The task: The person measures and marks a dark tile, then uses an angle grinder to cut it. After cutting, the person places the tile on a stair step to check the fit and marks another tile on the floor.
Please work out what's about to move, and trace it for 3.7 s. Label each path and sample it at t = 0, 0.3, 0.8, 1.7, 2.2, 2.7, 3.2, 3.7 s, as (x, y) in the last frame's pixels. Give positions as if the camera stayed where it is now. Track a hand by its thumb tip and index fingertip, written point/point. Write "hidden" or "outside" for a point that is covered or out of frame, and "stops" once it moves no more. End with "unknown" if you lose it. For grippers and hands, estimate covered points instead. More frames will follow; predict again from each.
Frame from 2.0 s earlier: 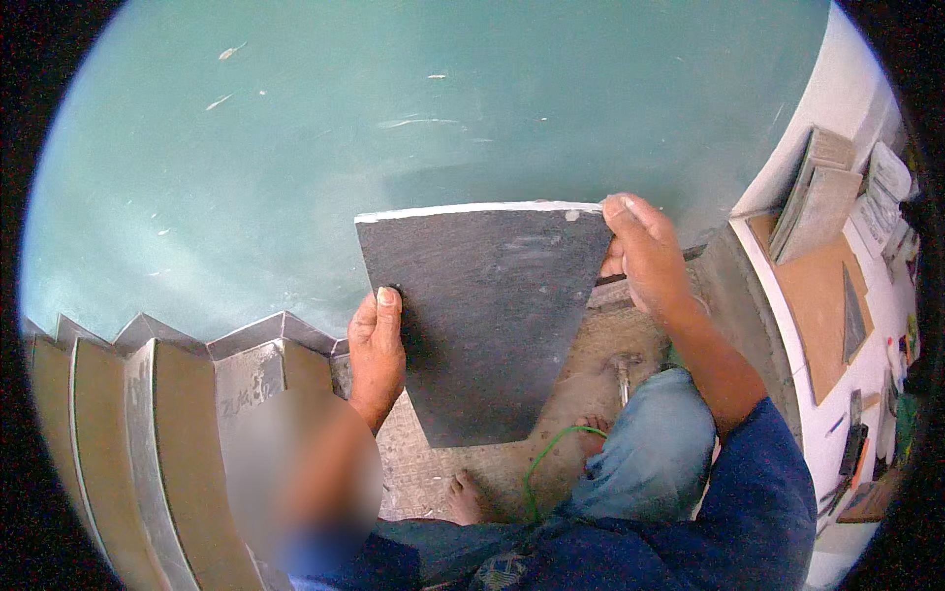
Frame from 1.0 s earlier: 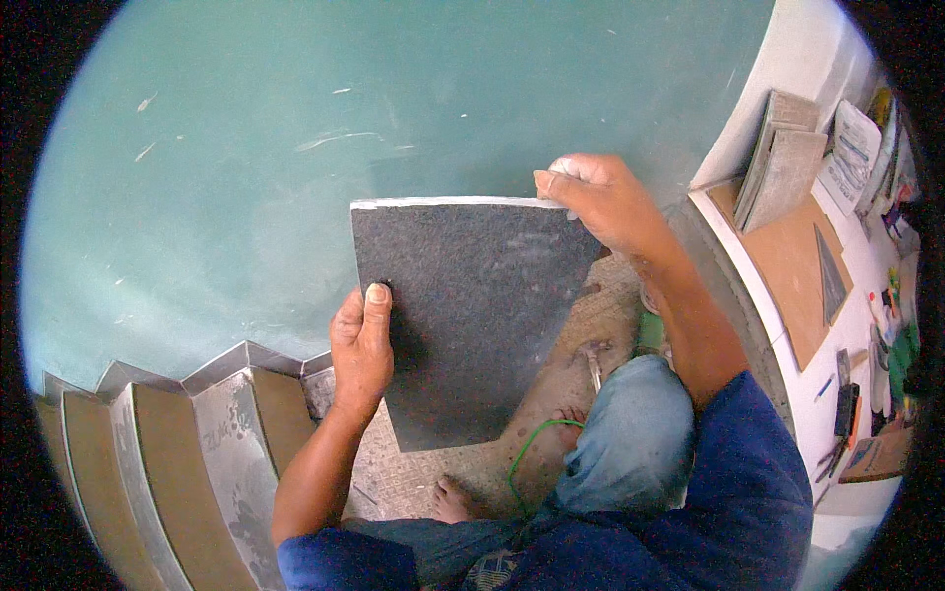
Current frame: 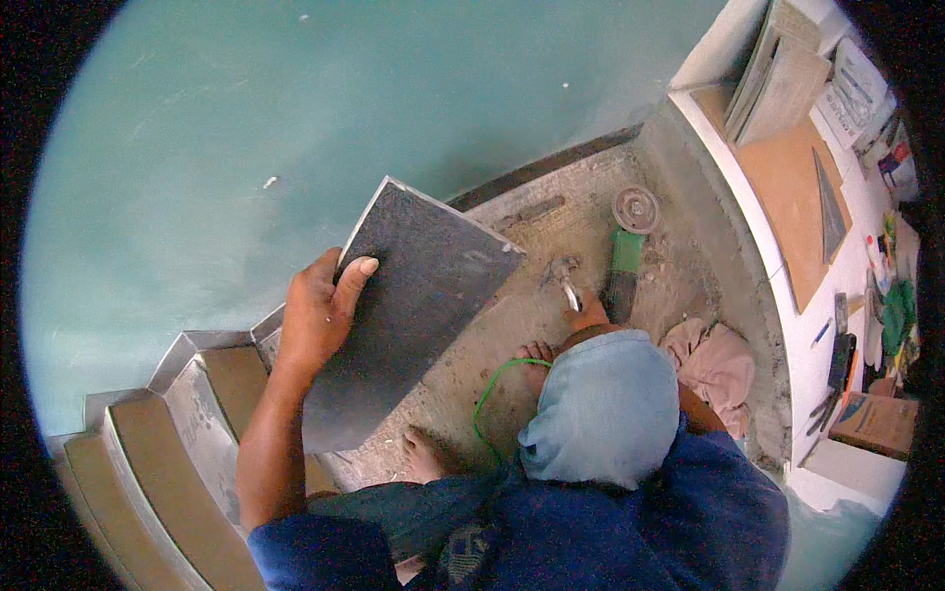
dark grey tile: (402, 307) (419, 304) (447, 303) (455, 303) stops
metal claw hammer: (573, 295) (572, 285) (560, 308) (538, 304) (531, 304) (541, 299) (538, 298) (536, 306)
left hand: (368, 259)/(348, 275) (404, 265)/(377, 274) (438, 276)/(414, 276) (441, 285)/(422, 281) stops
right hand: (570, 298)/(577, 295) (560, 292)/(557, 294) (542, 279)/(540, 290) (534, 271)/(522, 292) (517, 271)/(512, 289) (545, 269)/(533, 287) (538, 267)/(528, 286) (526, 275)/(521, 293)

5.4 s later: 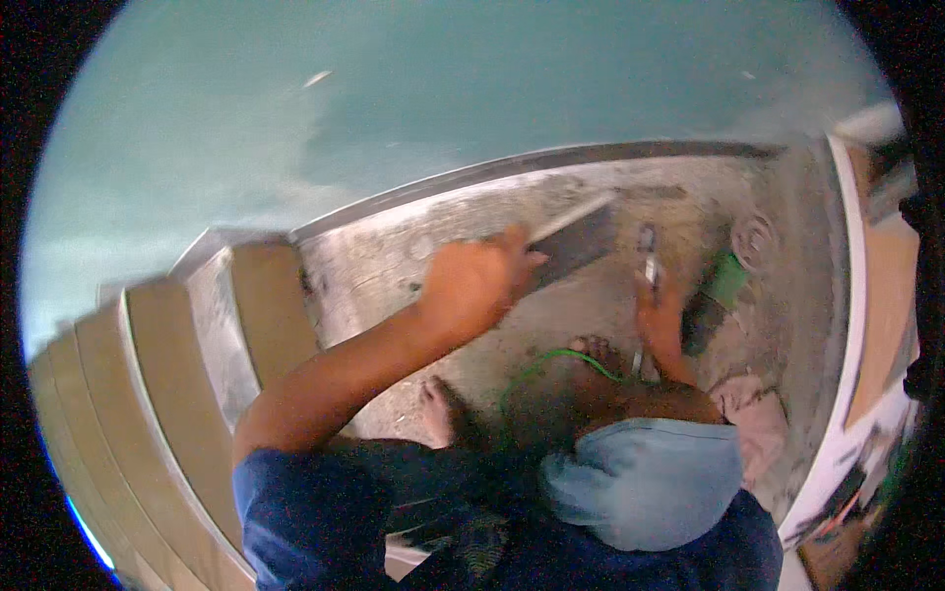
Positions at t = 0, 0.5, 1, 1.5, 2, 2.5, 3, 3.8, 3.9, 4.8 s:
dark grey tile: (554, 254) (541, 270) (535, 250) (482, 111) (427, 173) (422, 174) (399, 196) (371, 208) (372, 207) (404, 179)
metal claw hammer: (650, 288) (639, 301) (630, 335) stops
left hand: (539, 261)/(514, 240) (505, 307)/(494, 288) (468, 306)/(455, 278) (256, 293)/(294, 236) (189, 226)/(213, 182) (172, 204)/(227, 168) (170, 195)/(228, 154) (179, 186)/(236, 145) (182, 186)/(237, 144) (240, 222)/(278, 189)
right hand: (636, 282)/(649, 265) (646, 310)/(662, 282) (671, 263)/(683, 236) (612, 234)/(628, 212) (559, 245)/(553, 238) (542, 242)/(530, 228) outside (193, 24)/(221, 30) (204, 36)/(230, 36) outside

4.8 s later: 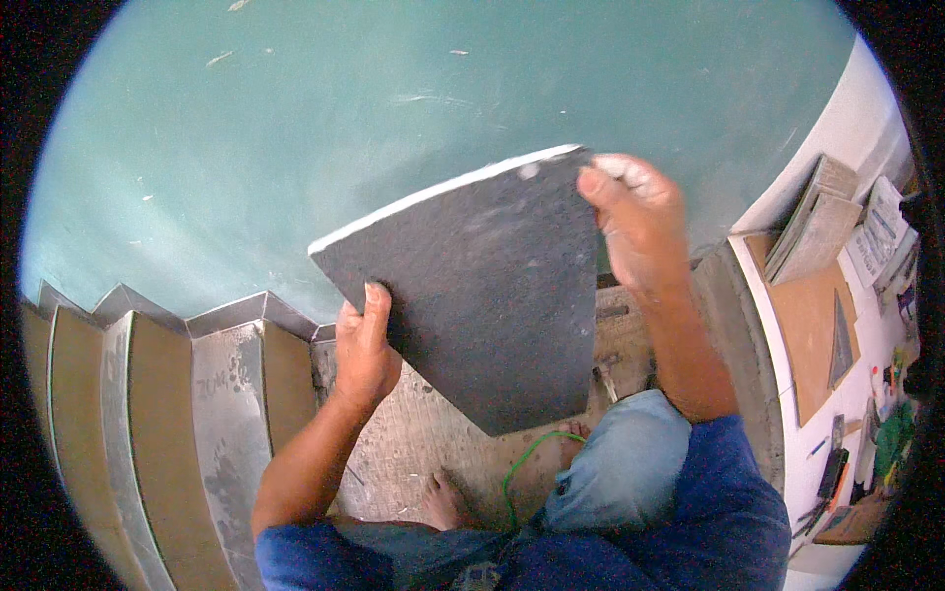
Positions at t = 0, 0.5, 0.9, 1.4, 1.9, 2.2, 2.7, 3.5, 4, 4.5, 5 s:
dark grey tile: (484, 285) (470, 282) (493, 286) (488, 285) (474, 271) (467, 270) (454, 270) (471, 262) stops
green angle grinder: (669, 358) (669, 358) (669, 358) (669, 358) (669, 358) (666, 365) (667, 361) (689, 347) (689, 332) (703, 339) (682, 359)
left hand: (371, 282)/(388, 274) (371, 253)/(386, 250) (406, 244)/(421, 244) (404, 222)/(419, 228) (389, 207)/(397, 214) (388, 210)/(396, 214) (389, 226)/(385, 218) (645, 408)/(635, 381) (659, 388)/(654, 347) (661, 409)/(685, 357) (647, 442)/(681, 395)
right hand: (584, 171)/(575, 164) (596, 193)/(588, 186) (628, 210)/(621, 209) (622, 198)/(611, 198) (652, 376)/(664, 379) (654, 391)/(677, 383) (646, 377)/(672, 366) (689, 354)/(659, 338) (679, 313)/(658, 315) (697, 311)/(667, 312) (694, 329)/(660, 333)

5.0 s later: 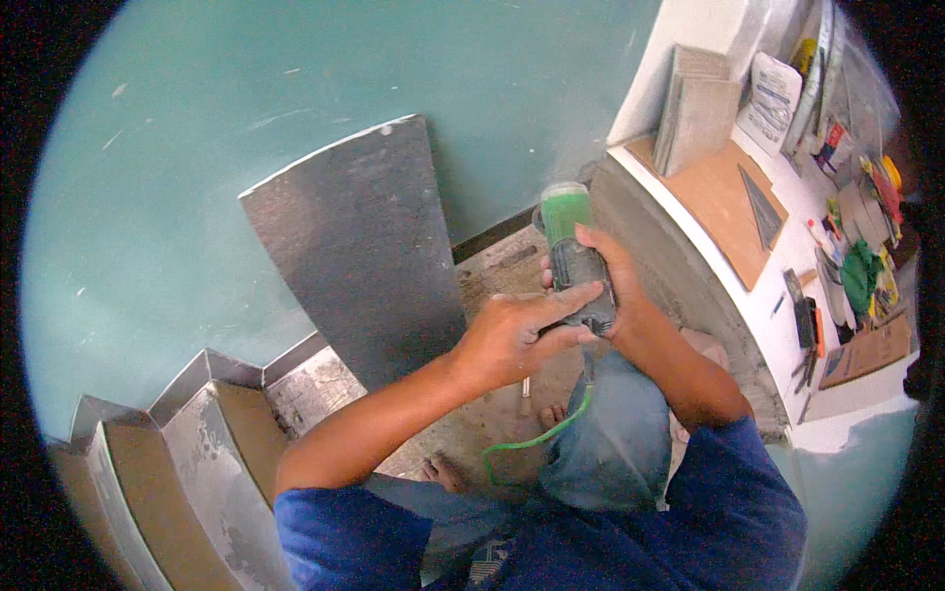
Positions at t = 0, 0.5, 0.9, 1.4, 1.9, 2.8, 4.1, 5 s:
green angle grinder: (573, 251) (580, 254) (589, 248) (579, 254) (583, 253) (572, 232) (572, 249) (591, 236)
left hand: (581, 343)/(592, 288) (585, 351)/(595, 292) (583, 345)/(599, 294) (578, 341)/(596, 295) (576, 349)/(593, 292) (566, 295)/(547, 273) (573, 338)/(598, 302) (532, 266)/(503, 257)
right hand: (582, 228)/(555, 245) (583, 233)/(557, 251) (592, 230)/(563, 249) (584, 230)/(554, 245) (589, 227)/(560, 240) (558, 221)/(543, 235) (577, 226)/(553, 240) (594, 218)/(577, 227)

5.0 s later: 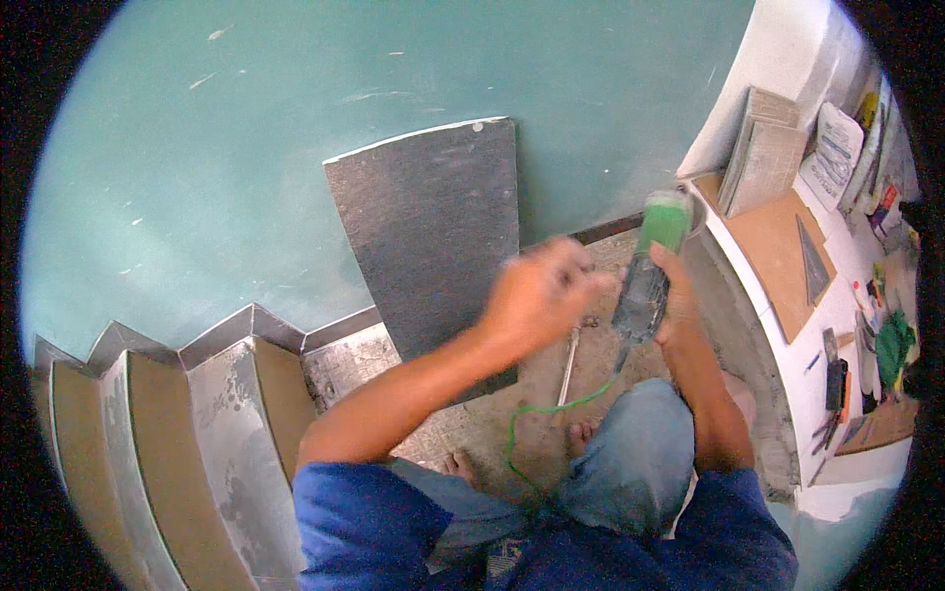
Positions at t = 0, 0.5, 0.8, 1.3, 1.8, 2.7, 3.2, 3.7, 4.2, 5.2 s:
dark grey tile: (436, 248) (434, 254) (434, 252) (531, 247) (547, 252) (545, 269) stops
green angle grinder: (654, 262) (688, 263) (712, 273) (772, 242) (715, 193) (623, 191) (609, 188) (606, 188) (605, 181) (603, 179)
left hand: (596, 279)/(570, 267) (354, 239)/(348, 238) (354, 228)/(374, 244) (487, 191)/(479, 219) (513, 183)/(500, 211) (513, 192)/(511, 189) (512, 189)/(514, 200) (515, 188)/(513, 206) (515, 185)/(515, 202) (511, 181)/(508, 203)
right hand: (658, 245)/(641, 251) (678, 265)/(670, 264) (698, 283)/(695, 275) (758, 286)/(763, 243) (712, 254)/(713, 201) (659, 258)/(663, 205) (645, 252)/(649, 201) (641, 248)/(643, 197) (637, 243)/(641, 192) (636, 242)/(639, 189)

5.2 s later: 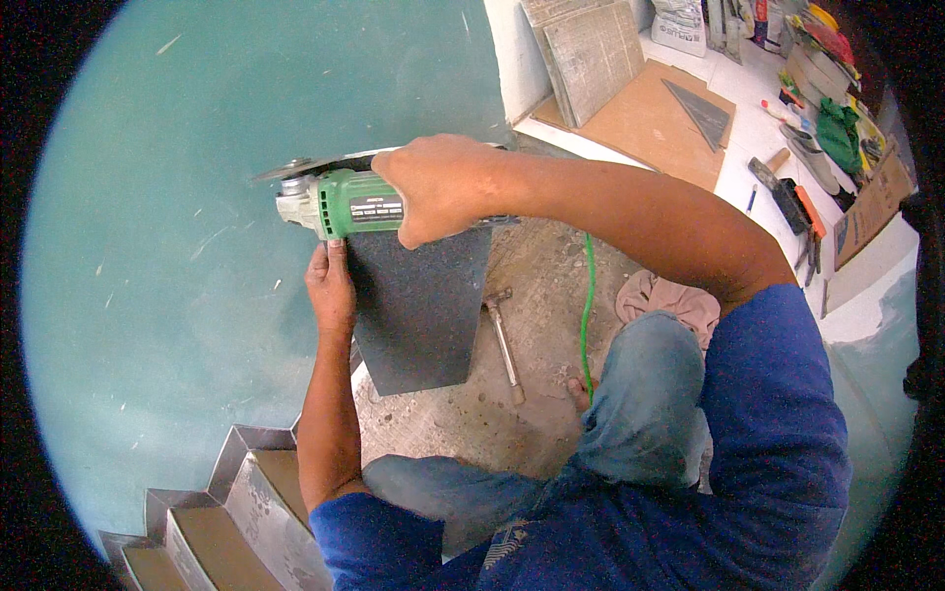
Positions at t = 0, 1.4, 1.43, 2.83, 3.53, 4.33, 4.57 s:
dark grey tile: (413, 276) (410, 281) (410, 281) (401, 272) stops
green angle grinder: (363, 202) (375, 206) (376, 206) (402, 195) (418, 193) (438, 189) (443, 188)
left hand: (334, 237)/(347, 253) (331, 241)/(347, 246) (331, 242)/(346, 247) (324, 239)/(340, 249) (319, 239)/(335, 257) stops
right hand: (418, 230)/(406, 184) (428, 235)/(416, 190) (430, 235)/(417, 190) (457, 224)/(442, 179) (471, 223)/(458, 177) (489, 219)/(473, 176) (493, 218)/(479, 176)

